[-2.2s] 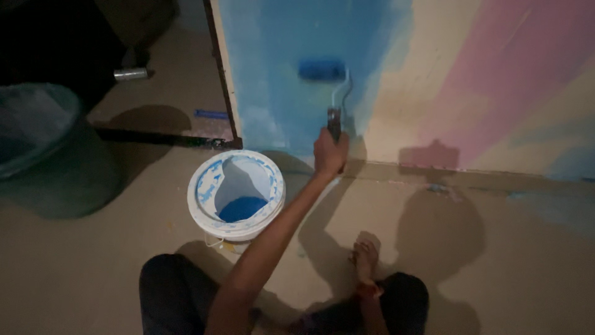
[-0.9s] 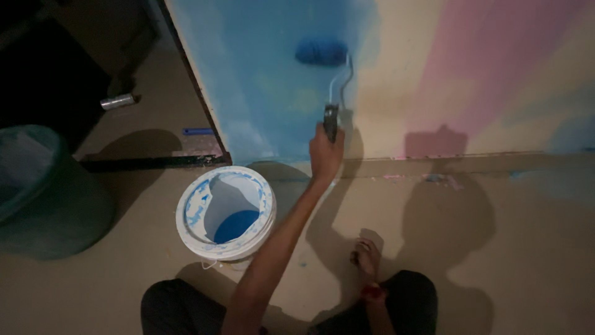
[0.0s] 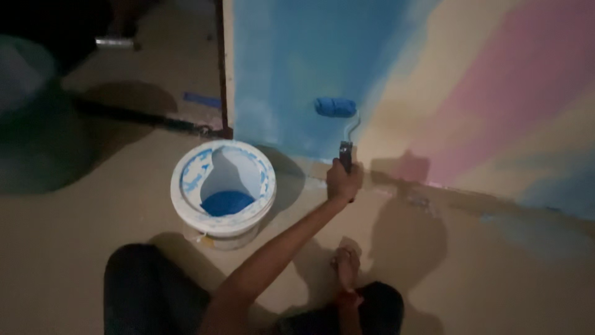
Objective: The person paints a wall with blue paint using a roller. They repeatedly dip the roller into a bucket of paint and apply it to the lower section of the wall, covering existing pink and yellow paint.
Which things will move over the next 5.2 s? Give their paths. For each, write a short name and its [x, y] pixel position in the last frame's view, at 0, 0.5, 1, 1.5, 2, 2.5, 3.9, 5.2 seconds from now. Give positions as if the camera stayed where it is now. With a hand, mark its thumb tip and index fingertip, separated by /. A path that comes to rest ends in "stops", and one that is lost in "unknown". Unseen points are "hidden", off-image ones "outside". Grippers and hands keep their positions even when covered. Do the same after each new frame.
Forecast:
small blue paint roller with black handle: [346, 146] [343, 133] [336, 154] [349, 132] [337, 159] [342, 126] [337, 151] [335, 122]
left hand: [359, 163]/[349, 170] [350, 154]/[339, 151] [343, 171]/[335, 173] [358, 155]/[347, 155] [341, 178]/[333, 180] [352, 149]/[342, 150] [347, 171]/[336, 169] [345, 142]/[333, 149]

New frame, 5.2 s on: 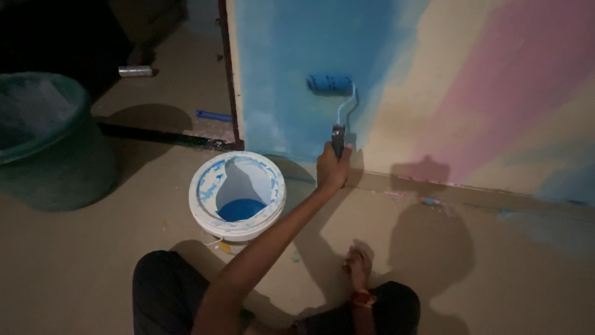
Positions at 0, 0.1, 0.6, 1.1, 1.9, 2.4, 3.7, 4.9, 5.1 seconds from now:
small blue paint roller with black handle: [338, 128] [338, 138] [378, 178] [380, 170] [369, 147] [372, 149] [357, 165] [372, 147] [360, 175]
left hand: [349, 147]/[339, 154] [350, 155]/[341, 159] [376, 214]/[366, 200] [309, 307]/[311, 301] [317, 306]/[314, 302] [316, 307]/[315, 305] [310, 310]/[307, 306] [319, 315]/[315, 309] [319, 316]/[314, 311]
right hand: [353, 244]/[349, 242] [351, 243]/[349, 239] [380, 216]/[367, 224] [382, 196]/[370, 205] [367, 170]/[356, 173] [371, 169]/[362, 178] [355, 182]/[349, 196] [370, 166]/[361, 182] [357, 189]/[353, 205]

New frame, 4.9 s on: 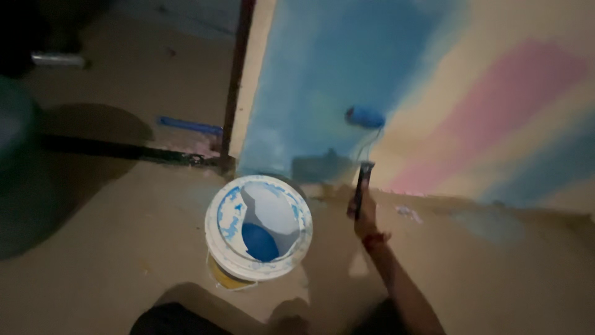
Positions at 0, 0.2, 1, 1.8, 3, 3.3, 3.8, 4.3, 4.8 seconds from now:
small blue paint roller with black handle: [366, 166] [349, 191] [353, 183] [361, 180] [351, 184] [373, 158] [351, 175] [343, 182] [359, 141]
right hand: [366, 184]/[355, 198] [347, 205]/[343, 220] [351, 197]/[342, 213] [359, 195]/[353, 211] [349, 198]/[344, 218] [369, 176]/[360, 197] [349, 188]/[342, 208] [345, 195]/[338, 215] [357, 161]/[348, 181]

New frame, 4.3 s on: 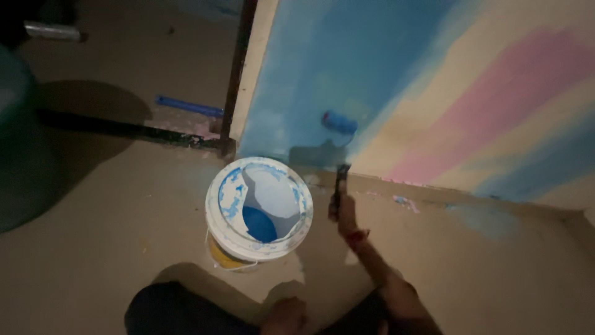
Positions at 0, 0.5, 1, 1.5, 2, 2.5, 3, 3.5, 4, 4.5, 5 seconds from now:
small blue paint roller with black handle: [343, 168] [362, 128] [338, 141] [405, 79] [338, 176] [370, 135] [344, 174] [377, 130] [340, 175] [370, 135] [358, 159]
right hand: [344, 182]/[336, 200] [359, 147]/[348, 167] [338, 158]/[326, 177] [398, 100]/[387, 126] [337, 190]/[331, 206] [368, 152]/[354, 167] [341, 189]/[334, 204] [374, 146]/[359, 162] [338, 185]/[329, 202] [364, 143]/[350, 162] [353, 172]/[350, 191]

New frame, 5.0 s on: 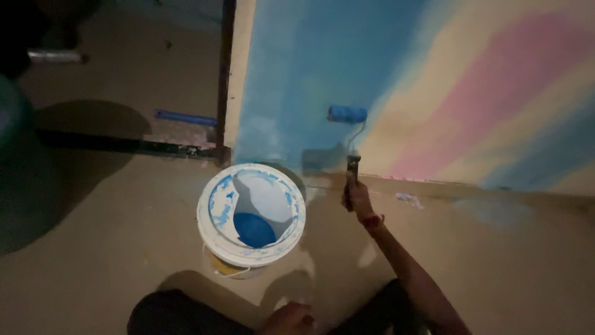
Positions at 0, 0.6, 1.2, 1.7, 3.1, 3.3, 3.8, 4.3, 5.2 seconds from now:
small blue paint roller with black handle: [353, 159] [356, 148] [374, 114] [393, 85] [394, 75] [372, 117] [355, 144] [379, 109] [362, 133]
left hand: [307, 315]/[310, 307] [485, 315]/[471, 274] outside outside [320, 310]/[317, 306] [313, 314]/[310, 310] [316, 306]/[318, 305] [314, 306]/[315, 306] [311, 302]/[310, 302]
right hand: [349, 172]/[347, 192] [356, 162]/[351, 184] [368, 129]/[361, 156] [385, 102]/[374, 129] [382, 100]/[376, 111] [361, 136]/[357, 138] [348, 157]/[344, 168] [369, 124]/[364, 137] [353, 148]/[348, 161]

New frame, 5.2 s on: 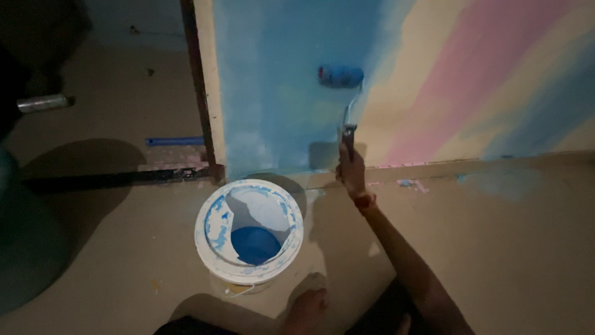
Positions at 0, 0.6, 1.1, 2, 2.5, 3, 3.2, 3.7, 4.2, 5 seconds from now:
small blue paint roller with black handle: [349, 129] [347, 146] [342, 172] [347, 166] [365, 129] [342, 190] [346, 185] [356, 108] [341, 170] [335, 168]
right hand: [342, 147]/[340, 159] [344, 161]/[342, 174] [337, 185]/[341, 199] [344, 179]/[345, 193] [358, 146]/[357, 166] [336, 200]/[339, 214] [343, 196]/[346, 209] [349, 128]/[347, 141] [352, 188]/[341, 198] [336, 192]/[345, 185]

